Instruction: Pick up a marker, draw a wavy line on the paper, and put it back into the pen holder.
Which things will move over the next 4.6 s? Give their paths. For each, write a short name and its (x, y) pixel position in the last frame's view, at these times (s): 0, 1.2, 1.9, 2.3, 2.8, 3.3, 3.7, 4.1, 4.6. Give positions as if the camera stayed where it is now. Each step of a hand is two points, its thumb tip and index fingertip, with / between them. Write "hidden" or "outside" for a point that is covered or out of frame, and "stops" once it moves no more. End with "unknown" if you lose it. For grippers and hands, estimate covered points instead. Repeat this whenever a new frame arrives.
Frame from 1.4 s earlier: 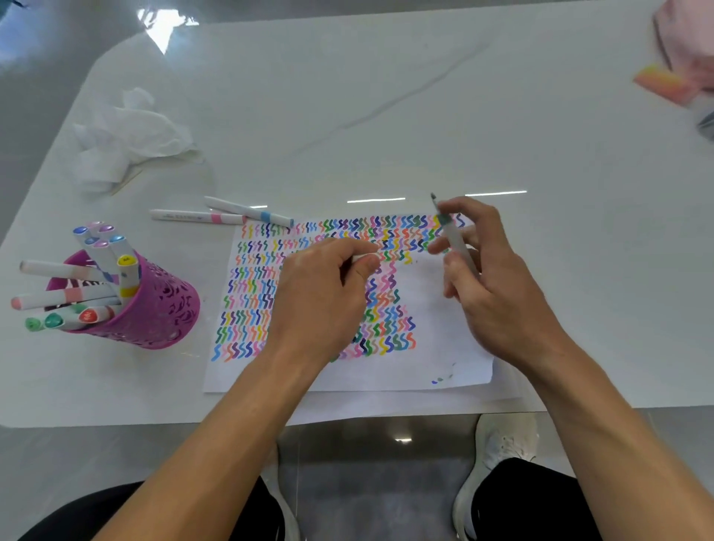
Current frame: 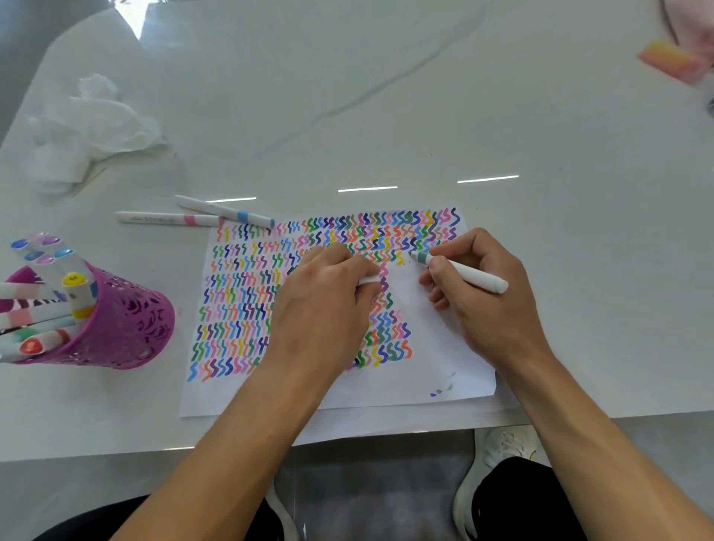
white marker with green band: (462, 273) (483, 245) (465, 240) (446, 242) (419, 246) (173, 211) (87, 240) (69, 279) (73, 289)
left hand: (376, 274)/(375, 265) (375, 272)/(369, 260) (377, 263)/(390, 248) (370, 264)/(390, 259) (370, 254)/(374, 247) (176, 207)/(159, 158) (59, 254)/(51, 191) (60, 293)/(71, 255) (141, 276)/(142, 243)
right hand: (433, 258)/(433, 259) (443, 240)/(448, 230) (436, 237)/(417, 239) (419, 241)/(403, 249) (414, 242)/(393, 243) (416, 229)/(421, 216) (393, 243)/(400, 222) (382, 243)/(390, 218) (384, 243)/(392, 223)

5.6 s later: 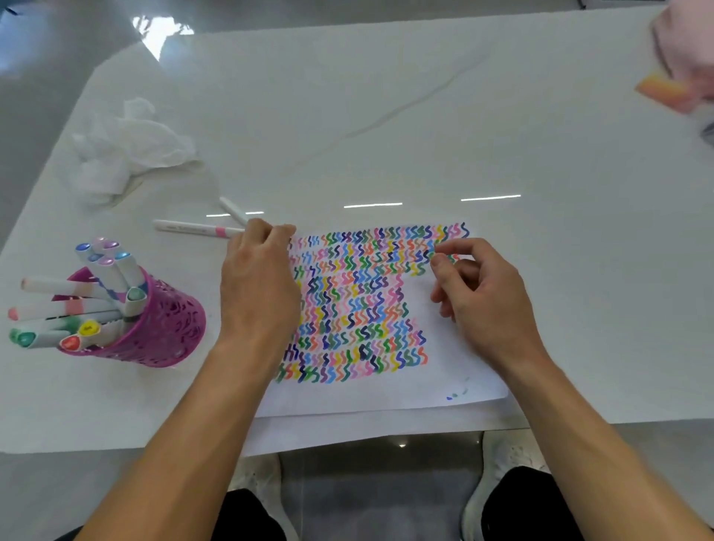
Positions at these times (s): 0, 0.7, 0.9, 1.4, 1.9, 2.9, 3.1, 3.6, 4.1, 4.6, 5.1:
white marker with blue band: (238, 213) (332, 219) (386, 240) (462, 262) (496, 269) (511, 276) (509, 278) (510, 284) (514, 280) (511, 286) (540, 269)
left hand: (263, 269)/(285, 223) (325, 255)/(328, 251) (356, 263)/(354, 256) (411, 285)/(410, 275) (424, 285)/(429, 310) (445, 289)/(452, 323) (439, 285)/(445, 322) (437, 288)/(442, 325) (439, 289)/(442, 316) (438, 290)/(439, 332) (410, 295)/(412, 328)
right hand: (436, 255)/(434, 253) (437, 251)/(431, 254) (426, 254)/(411, 276) (429, 255)/(411, 278) (430, 266)/(430, 282) (439, 259)/(470, 292) (440, 260)/(466, 295) (446, 264)/(457, 299) (435, 255)/(443, 292) (436, 271)/(462, 304) (465, 238)/(493, 280)

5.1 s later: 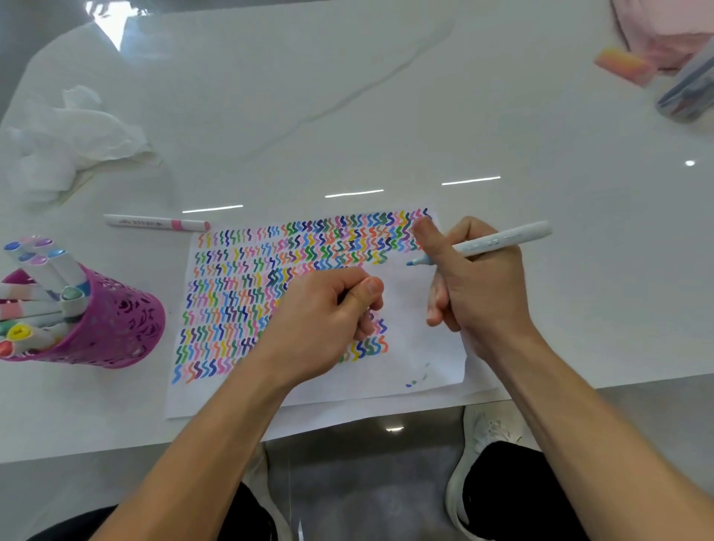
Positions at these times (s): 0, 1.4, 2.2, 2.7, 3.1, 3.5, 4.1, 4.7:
white marker with blue band: (482, 244) (440, 273) (445, 226) (434, 228) (418, 234) (418, 240) (398, 242) (142, 213)
left hand: (370, 280)/(373, 313) (376, 295)/(365, 285) (373, 272)/(375, 253) (360, 262)/(368, 245) (359, 263)/(373, 245) (355, 259)/(370, 269) (337, 252)/(355, 245) (118, 219)/(122, 181)
right hand: (419, 218)/(448, 259) (397, 258)/(415, 265) (418, 222)/(400, 217) (408, 227)/(399, 232) (395, 232)/(387, 241) (394, 240)/(384, 247) (371, 243)/(355, 243) (360, 246)/(357, 246)

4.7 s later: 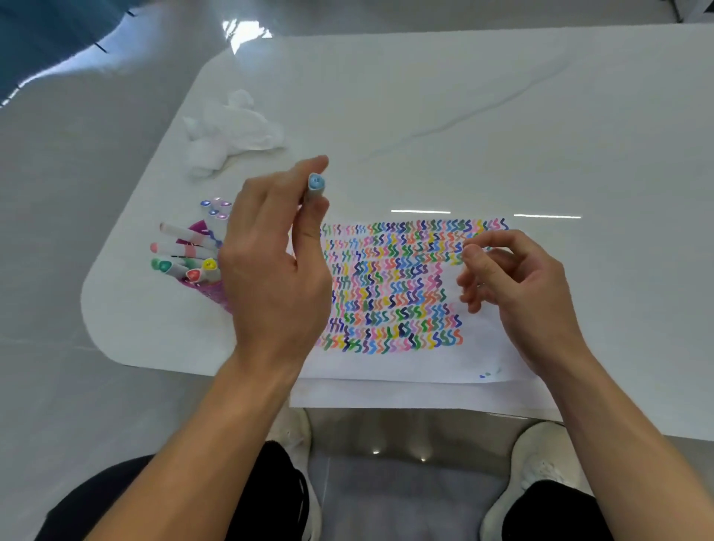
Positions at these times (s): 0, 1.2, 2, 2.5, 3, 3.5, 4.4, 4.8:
white marker with blue band: (314, 190) hidden (240, 243) stops
white marker with pink band: (298, 202) (298, 202) (298, 202) (294, 195) (306, 196) (432, 200) (536, 255) (539, 262)
left hand: (310, 190)/(317, 162) (283, 223)/(284, 197) (313, 236)/(314, 200) (308, 225)/(315, 211) (325, 204)/(326, 199) (436, 224)/(440, 212) (461, 266)/(470, 269) (467, 277)/(463, 305)
right hand: (468, 248)/(465, 248) (496, 228)/(488, 217) (487, 244)/(472, 260) (499, 248)/(478, 265) (497, 248)/(476, 269) (488, 240)/(472, 265) (479, 238)/(478, 277) (478, 255)/(467, 283)

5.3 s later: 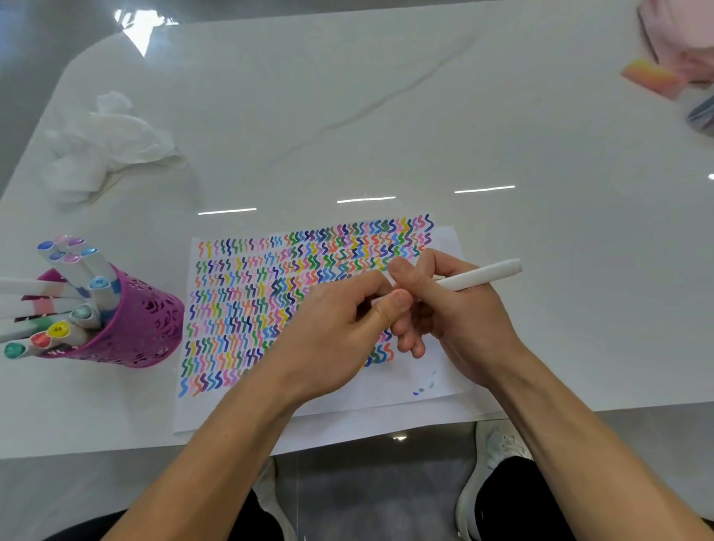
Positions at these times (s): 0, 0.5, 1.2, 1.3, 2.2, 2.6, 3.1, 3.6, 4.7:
white marker with pink band: (463, 280) (462, 277) (445, 276) (445, 276) (449, 282) (453, 291) (466, 290) (529, 248) (454, 279)
left hand: (405, 289)/(402, 324) (409, 284)/(403, 327) (390, 284)/(398, 290) (384, 281)/(396, 291) (378, 284)/(388, 288) (401, 310)/(400, 321) (403, 304)/(408, 329) (377, 288)/(378, 328) (398, 309)/(388, 308)
right hand: (391, 260)/(411, 296) (403, 258)/(415, 296) (387, 266)/(400, 283) (387, 269)/(409, 281) (389, 273)/(414, 284) (389, 278)/(404, 300) (395, 274)/(408, 338) (462, 237)/(452, 275) (411, 262)/(435, 267)

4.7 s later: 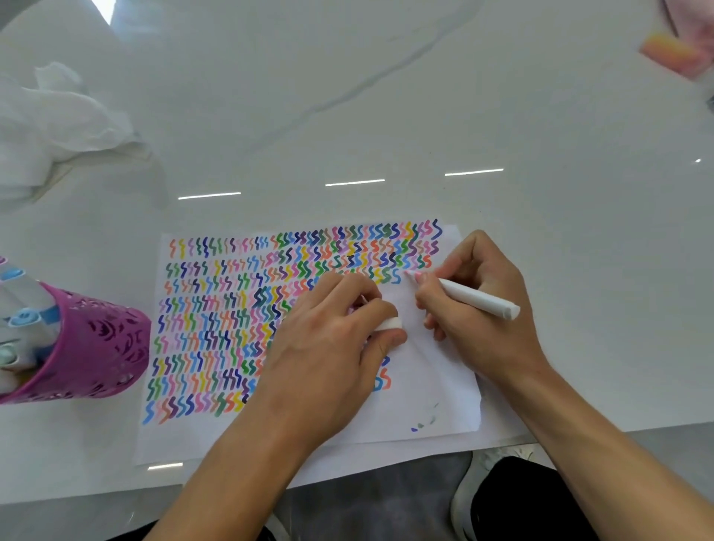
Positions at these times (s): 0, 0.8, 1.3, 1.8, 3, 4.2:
white marker with pink band: (466, 294) (464, 299) (500, 240) (480, 263) (421, 250) outside
left hand: (399, 325)/(387, 322) (400, 325)/(387, 317) (390, 312)/(387, 299) (370, 290)/(387, 278) (378, 268)/(383, 249) outside
right hand: (414, 270)/(442, 277) (414, 287)/(441, 290) (442, 234)/(441, 227) (443, 258)/(437, 261) (415, 249)/(414, 232) (417, 256)/(422, 225)

